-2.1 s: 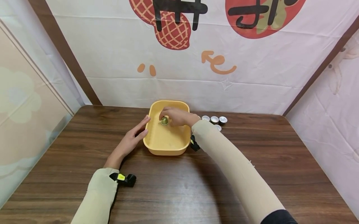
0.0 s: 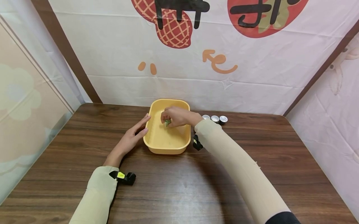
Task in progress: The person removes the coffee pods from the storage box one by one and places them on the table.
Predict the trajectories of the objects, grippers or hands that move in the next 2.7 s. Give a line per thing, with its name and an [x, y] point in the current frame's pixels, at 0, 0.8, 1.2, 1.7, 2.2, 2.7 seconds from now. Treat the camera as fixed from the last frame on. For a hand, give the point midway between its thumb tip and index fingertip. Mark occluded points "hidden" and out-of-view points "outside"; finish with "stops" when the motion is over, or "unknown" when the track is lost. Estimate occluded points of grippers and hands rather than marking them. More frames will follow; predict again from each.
green coffee pod with silver lid: [168, 122] [173, 116] [190, 113] [215, 114] [230, 124] [229, 128]
right hand: [159, 125] [166, 118] [183, 115] [208, 117] [222, 125] [221, 129]

